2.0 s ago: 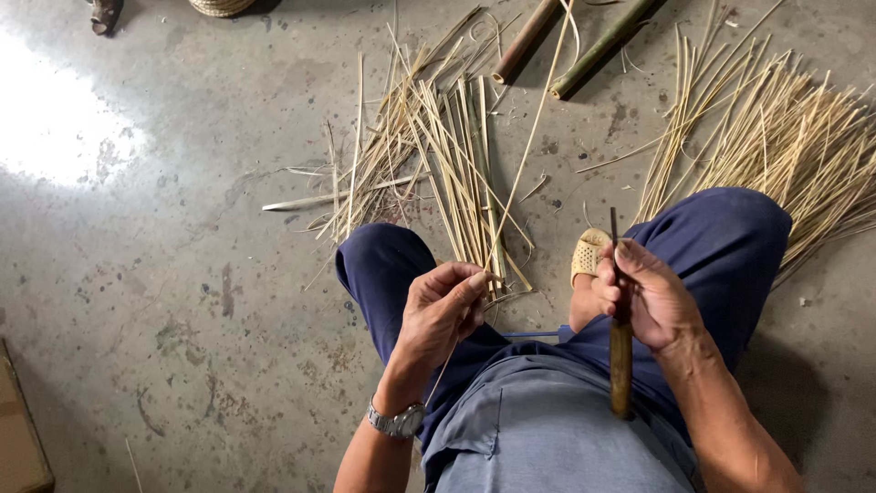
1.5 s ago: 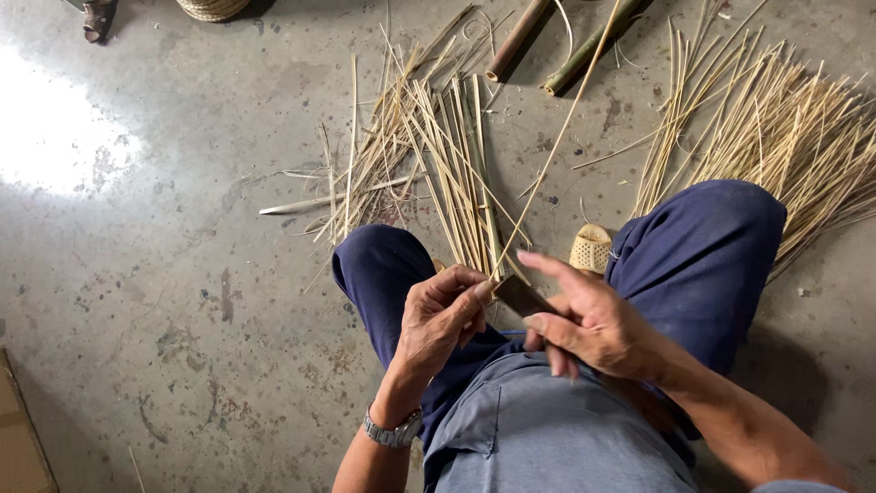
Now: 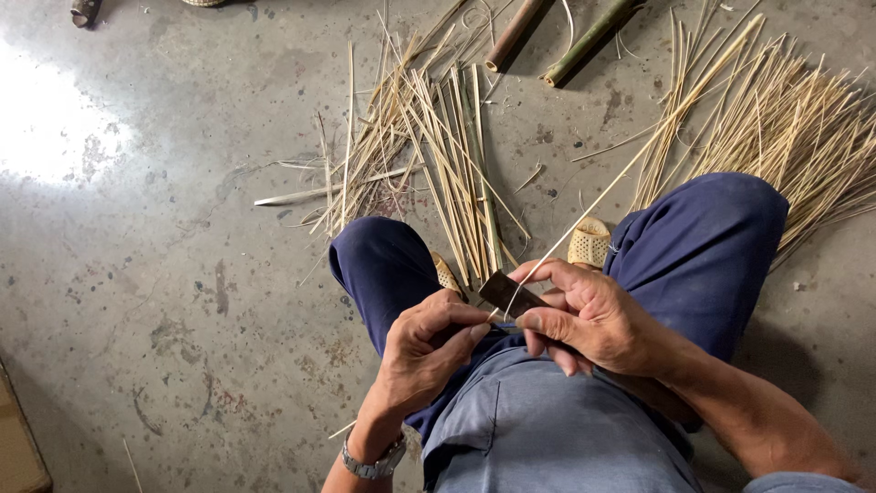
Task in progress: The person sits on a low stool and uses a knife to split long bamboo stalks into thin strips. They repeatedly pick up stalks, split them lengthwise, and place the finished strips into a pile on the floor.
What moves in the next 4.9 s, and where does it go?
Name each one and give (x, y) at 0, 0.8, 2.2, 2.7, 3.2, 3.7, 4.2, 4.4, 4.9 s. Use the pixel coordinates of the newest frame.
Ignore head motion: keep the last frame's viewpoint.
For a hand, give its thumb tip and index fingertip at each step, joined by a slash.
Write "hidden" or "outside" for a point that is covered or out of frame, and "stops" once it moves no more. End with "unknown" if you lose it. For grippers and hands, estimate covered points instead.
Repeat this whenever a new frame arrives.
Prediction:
knife with wooden handle: (582, 345) (579, 343) (472, 200) (440, 215) (506, 182) (733, 240) (673, 302) (675, 275) (626, 195)
thin bamboo strip: (554, 249) (491, 314) (323, 333) (356, 343) (323, 312) (711, 70) (691, 147) hidden hidden
left hand: (483, 331)/(489, 322) (488, 325)/(497, 316) (323, 363)/(338, 354) (362, 352)/(361, 343) (342, 302)/(334, 283) (481, 295)/(484, 266) (500, 293)/(503, 274) (501, 295)/(502, 278) (519, 275)/(516, 268)
right hand: (535, 313)/(511, 281) (528, 313)/(508, 283) (416, 175)/(423, 184) (378, 198)/(380, 203) (481, 199)/(486, 202) (729, 183)/(731, 191) (665, 235)/(670, 254) (642, 218)/(662, 233) (595, 156)/(602, 165)

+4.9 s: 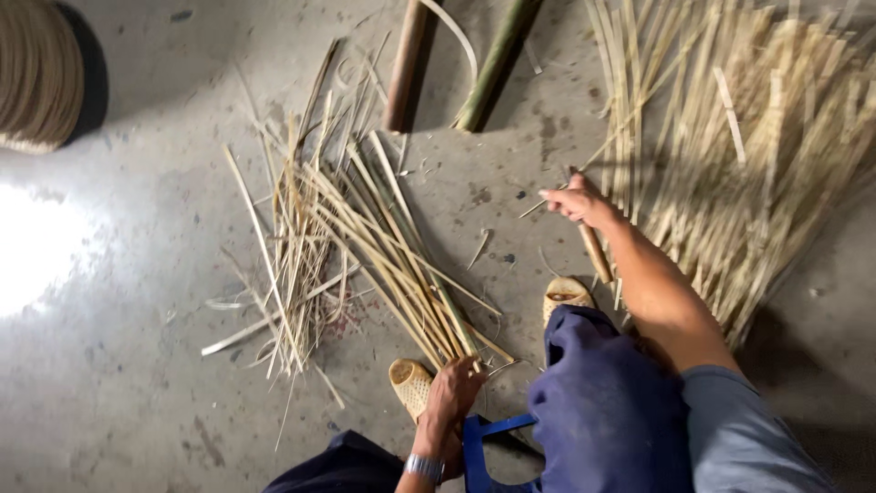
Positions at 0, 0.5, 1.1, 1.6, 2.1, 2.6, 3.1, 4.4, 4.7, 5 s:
knife with wooden handle: (586, 230) hidden hidden (730, 379) outside (747, 390) (703, 450) outside outside outside
long flat bamboo strip: (408, 249) (396, 221) (379, 249) (257, 459) outside outside outside outside outside outside
left hand: (480, 373)/(476, 358) (474, 257)/(459, 270) (460, 274)/(454, 275) (327, 414)/(326, 402) outside outside outside outside outside outside
right hand: (533, 190)/(548, 189) (603, 262)/(590, 274) (668, 251)/(653, 251) (661, 376)/(636, 345) outside (694, 413)/(692, 400) (679, 445)/(642, 411) outside outside outside

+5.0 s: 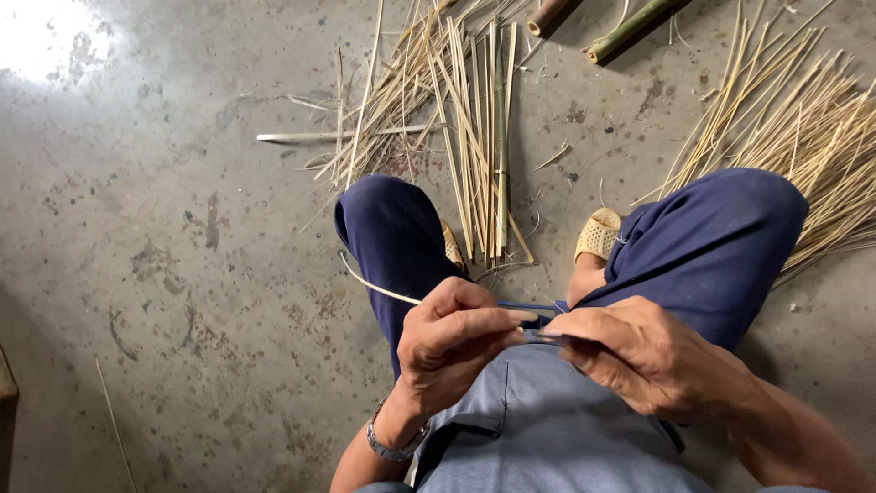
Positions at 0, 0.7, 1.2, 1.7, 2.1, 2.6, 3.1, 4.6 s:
knife with wooden handle: (595, 349) (578, 365) (575, 364) (589, 365) (595, 370) (597, 373) (589, 359) (594, 327)
long flat bamboo strip: (422, 303) (418, 313) (415, 314) (418, 317) (425, 324) (429, 325) (433, 334) (510, 323)
left hand: (522, 342)/(516, 318) (523, 367)/(513, 340) (523, 364)/(512, 338) (523, 371)/(514, 345) (522, 378)/(520, 356) (522, 388)/(515, 365) (509, 355)/(500, 329) (486, 329)/(482, 314)
right hand: (567, 360)/(552, 333) (563, 386)/(529, 354) (562, 386)/(523, 348) (572, 388)/(534, 344) (579, 397)/(543, 355) (582, 401)/(547, 364) (574, 372)/(545, 345) (569, 345)/(556, 331)

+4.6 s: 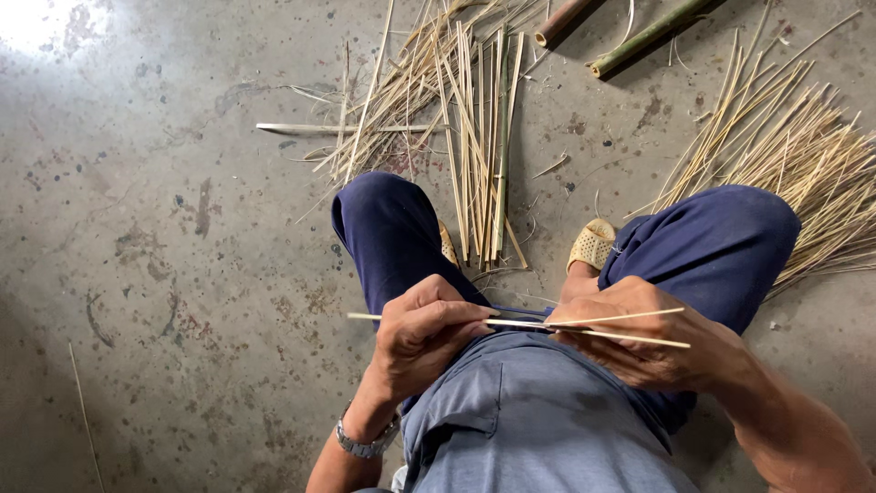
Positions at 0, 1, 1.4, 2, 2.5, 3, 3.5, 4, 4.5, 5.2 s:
knife with wooden handle: (595, 333) (588, 315) (575, 305) (575, 306) (563, 303) (567, 298) (562, 297) (552, 302) (553, 295) (554, 284)
long flat bamboo strip: (513, 323) (567, 314) (590, 300) (617, 291) (622, 279) (630, 274) (629, 271) (636, 271) (644, 262) (658, 237)
thin split bamboo sliver: (616, 316) (659, 270) (655, 241) (661, 212) (679, 198) (683, 186) (716, 189) (710, 176) (711, 170) (697, 159)
left hand: (490, 328)/(487, 312) (508, 323)/(505, 305) (520, 311)/(518, 289) (497, 320)/(498, 309) (514, 309)/(511, 299) (497, 309)/(496, 300) (498, 316)/(497, 289) (505, 308)/(504, 297) (491, 306)/(490, 295) (485, 301)/(484, 287)
right hand: (570, 349)/(557, 334) (554, 334)/(542, 317) (548, 327)/(527, 310) (546, 323)/(529, 309) (537, 321)/(518, 309) (541, 314)/(529, 308) (539, 312)/(519, 302) (532, 314)/(514, 306) (537, 313)/(516, 302) (536, 302)/(523, 305)

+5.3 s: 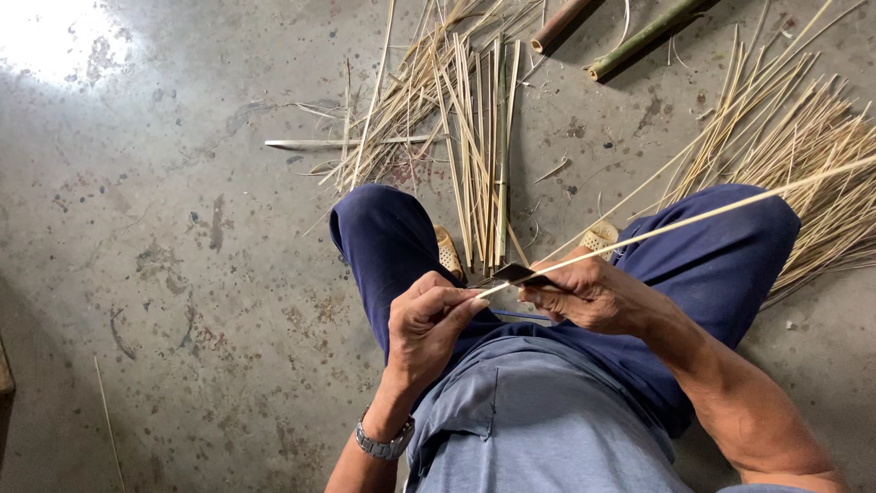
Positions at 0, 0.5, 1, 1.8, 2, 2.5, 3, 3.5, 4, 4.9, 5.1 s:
knife with wooden handle: (550, 285) (542, 285) (537, 289) (526, 289) (521, 286) (526, 284) (527, 280) (518, 291) (519, 291) (571, 290) (572, 288)
long flat bamboo strip: (650, 233) (672, 205) (672, 205) (677, 169) (652, 139) (673, 187) (673, 162) (674, 193) (664, 176) (464, 130) (479, 128)
thin split bamboo sliver: (684, 152) (643, 142) (627, 136) (611, 138) (576, 135) (635, 144) (616, 137) (631, 147) (626, 162) (452, 123) (460, 119)
left hand: (482, 303)/(479, 291) (493, 302)/(489, 276) (489, 297)/(488, 295) (482, 298)/(481, 297) (488, 289)/(485, 290) (477, 295)/(476, 288) (476, 297)/(480, 289) (487, 289)/(481, 243) (539, 278)/(546, 262) (508, 195)/(505, 176) (496, 190)/(496, 164)
right hand: (531, 303)/(517, 305) (522, 302)/(502, 299) (514, 305)/(507, 310) (501, 305)/(497, 309) (499, 301)/(501, 308) (501, 296)/(499, 305) (506, 290)/(499, 298) (500, 304)/(504, 310) (505, 307)/(497, 302) (533, 270)/(527, 267) (535, 258)/(527, 261)

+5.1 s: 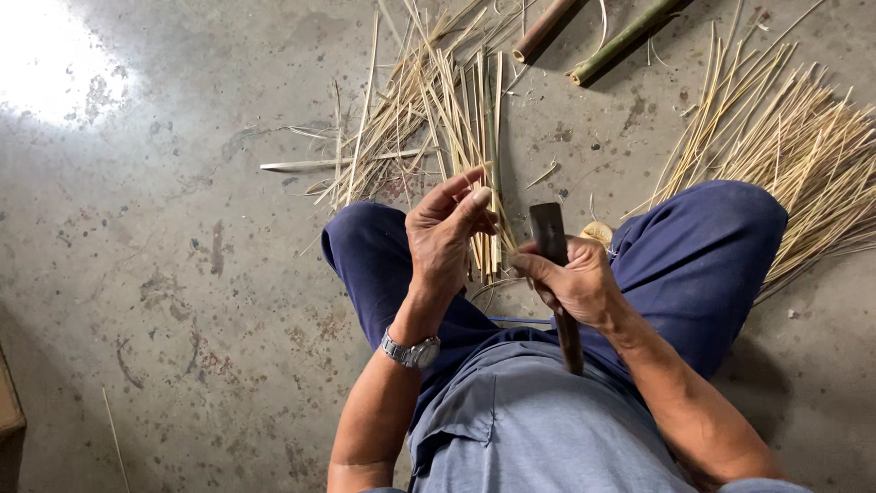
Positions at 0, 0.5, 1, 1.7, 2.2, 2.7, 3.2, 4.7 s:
knife with wooden handle: (560, 288) (574, 283) (707, 337) (782, 315) (746, 274) (672, 302) (621, 298) (575, 356)
long flat bamboo strip: (458, 137) (516, 127) (575, 145) outside (816, 108) (474, 93) (439, 213) (431, 304)
thin split bamboo sliver: (438, 130) (400, 126) (489, 237) (864, 66) hidden hidden hidden hidden
left hand: (479, 196)/(478, 171) (457, 187)/(460, 173) (358, 140)/(350, 131) (656, 66)/(661, 21) (556, 185)/(555, 161) (530, 171)/(535, 154) (560, 310)/(570, 278) (526, 360)/(522, 330)
right hand: (522, 260)/(515, 264) (533, 261)/(534, 264) (665, 347)/(670, 337) (757, 283)/(757, 286) (722, 249)/(717, 254) (625, 277)/(614, 272) (582, 296)/(579, 296) (558, 369)/(538, 344)

